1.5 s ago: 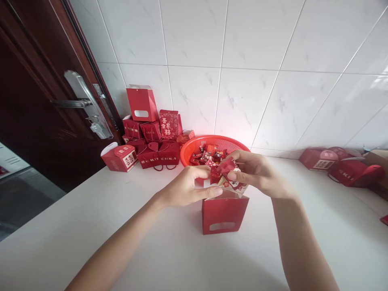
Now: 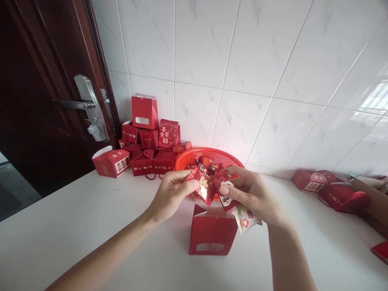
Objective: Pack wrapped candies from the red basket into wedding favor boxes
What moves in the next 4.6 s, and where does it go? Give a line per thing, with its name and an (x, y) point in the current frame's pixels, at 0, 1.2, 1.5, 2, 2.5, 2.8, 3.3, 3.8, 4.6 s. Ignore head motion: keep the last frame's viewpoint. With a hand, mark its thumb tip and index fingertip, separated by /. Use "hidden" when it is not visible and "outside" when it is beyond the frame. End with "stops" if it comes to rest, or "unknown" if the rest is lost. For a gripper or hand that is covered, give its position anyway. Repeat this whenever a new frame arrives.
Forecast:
red candy with gold print: (202, 187) (199, 180) (204, 180) (220, 200) (214, 200) (213, 199) (210, 200) (210, 204) hidden
dark red candy with white label: (225, 191) (216, 191) (222, 184) (238, 202) (231, 199) (229, 198) (228, 199) (226, 204) (225, 197)
cream snack packet with red flower: (246, 219) (247, 222) (251, 219) (280, 233) (264, 229) (260, 226) (260, 226) (260, 229) (257, 226)
left hand: (200, 181)/(199, 193) (207, 177)/(206, 165) (209, 183)/(211, 165) (209, 208)/(209, 218) (211, 218)/(221, 195) (211, 218)/(220, 196) (212, 219)/(218, 192) (214, 218)/(220, 192) (212, 215)/(220, 193)
right hand: (217, 192)/(221, 186) (214, 191)/(215, 182) (220, 186)/(218, 180) (240, 201)/(237, 197) (234, 202)/(226, 200) (230, 199)/(224, 201) (230, 200)/(225, 202) (234, 202)/(221, 203) (228, 196)/(222, 195)

